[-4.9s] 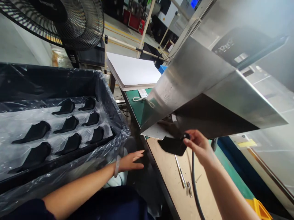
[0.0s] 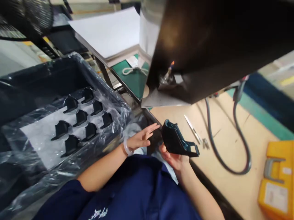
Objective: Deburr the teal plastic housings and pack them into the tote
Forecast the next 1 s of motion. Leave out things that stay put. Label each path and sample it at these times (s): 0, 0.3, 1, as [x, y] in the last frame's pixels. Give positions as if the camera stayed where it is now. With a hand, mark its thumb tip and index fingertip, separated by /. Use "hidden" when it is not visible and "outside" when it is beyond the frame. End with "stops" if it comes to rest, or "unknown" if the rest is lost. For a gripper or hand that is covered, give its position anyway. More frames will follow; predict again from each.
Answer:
black and teal plastic housing: [178, 140] [162, 150] [162, 150]
left hand: [154, 145]/[156, 128] [158, 155]/[160, 136] [162, 163]/[157, 138]
right hand: [177, 139]/[162, 145] [165, 150]/[152, 163] [172, 163]/[174, 153]

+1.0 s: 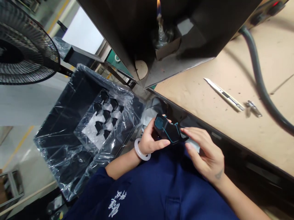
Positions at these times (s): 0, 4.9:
left hand: [169, 144]/[164, 118] [267, 145]/[272, 144]

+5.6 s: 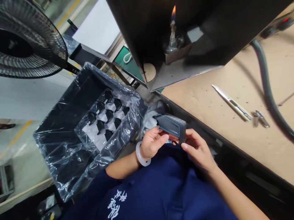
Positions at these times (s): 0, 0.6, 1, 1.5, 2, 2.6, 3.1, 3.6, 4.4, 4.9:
black and teal plastic housing: [171, 127] [173, 129] [177, 128] [179, 132] [184, 134] [183, 131] [186, 118] [159, 112] [161, 116] [186, 123]
small metal clippers: [260, 119] [260, 119] [260, 119] [260, 119] [260, 119] [260, 119] [260, 119] [260, 119] [262, 118] [231, 141]
left hand: [172, 136]/[175, 134] [174, 135]/[175, 135] [174, 131]/[171, 129] [169, 127]/[176, 129] [182, 146]/[175, 121] [181, 141]/[170, 121] [187, 141]/[174, 112] [162, 118]/[153, 107] [157, 115]/[161, 106] [178, 123]/[180, 117]
right hand: [181, 143]/[178, 137] [186, 146]/[189, 128] [189, 141]/[179, 145] [185, 153]/[183, 150] [187, 142]/[183, 136] [182, 147]/[180, 152] unknown

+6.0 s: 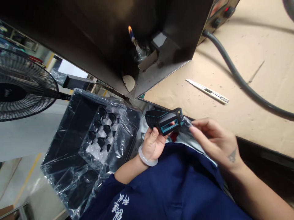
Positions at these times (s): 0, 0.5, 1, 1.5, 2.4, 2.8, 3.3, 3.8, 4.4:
black and teal plastic housing: [164, 121] [151, 125] [144, 124] [146, 127] [171, 136] [174, 139] [168, 134] [160, 126] [159, 127]
utility knife: [208, 92] [207, 89] [183, 138] [185, 137] [189, 127] [184, 130] [197, 133] [208, 121] [183, 135]
small metal clippers: [187, 123] [193, 106] stops
left hand: [158, 126]/[161, 117] [139, 126]/[145, 116] [143, 126]/[141, 120] [146, 128]/[142, 121] [173, 148]/[164, 124] [176, 153]/[170, 124] [157, 138]/[167, 125] [149, 122]/[156, 123] [147, 124]/[156, 126]
right hand: [188, 127]/[188, 128] [207, 94]/[209, 93] [201, 144]/[193, 143] [203, 146]/[199, 146] [179, 136]/[177, 125] [181, 138]/[178, 132] [197, 143]/[188, 127] [209, 125]/[202, 119] [187, 138]/[178, 133]

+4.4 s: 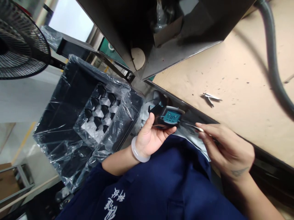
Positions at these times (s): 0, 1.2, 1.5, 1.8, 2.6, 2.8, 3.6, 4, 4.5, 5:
black and teal plastic housing: [166, 116] [170, 120] [170, 119] [170, 119] [173, 121] stops
utility knife: [198, 129] [192, 144] [202, 131] [200, 131] [196, 133] [196, 134] [195, 134] [198, 134] [195, 134] [195, 140]
left hand: [153, 110]/[164, 113] [159, 109]/[168, 117] [158, 109]/[168, 116] [158, 109]/[168, 115] [165, 117]/[173, 119] [165, 118]/[174, 119] [166, 112]/[175, 119] [166, 113]/[176, 119] [167, 113]/[175, 119] [167, 113]/[174, 121]
right hand: [197, 133]/[191, 126] [191, 146]/[184, 144] [197, 133]/[194, 132] [197, 132]/[194, 132] [189, 134]/[191, 131] [189, 134]/[191, 132] [190, 136]/[190, 133] [191, 134]/[191, 132] [190, 137]/[190, 135] [190, 142]/[193, 141]

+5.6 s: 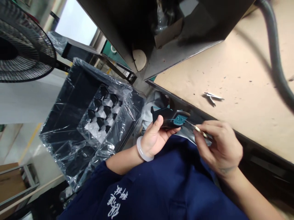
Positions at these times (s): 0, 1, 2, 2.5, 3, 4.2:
black and teal plastic housing: [171, 118] [173, 119] [157, 115] hidden hidden [158, 115]
utility knife: [199, 130] [195, 132] [254, 105] stops
small metal clippers: [213, 97] [213, 97] [197, 119] [185, 125] [188, 123] [183, 130]
left hand: [164, 110]/[170, 116] [166, 112]/[172, 117] [150, 126]/[152, 112] unknown
right hand: [194, 129]/[193, 128] [192, 130]/[191, 131] [204, 123]/[202, 118] [190, 132]/[188, 127] [193, 129]/[192, 127] [187, 133]/[186, 133]

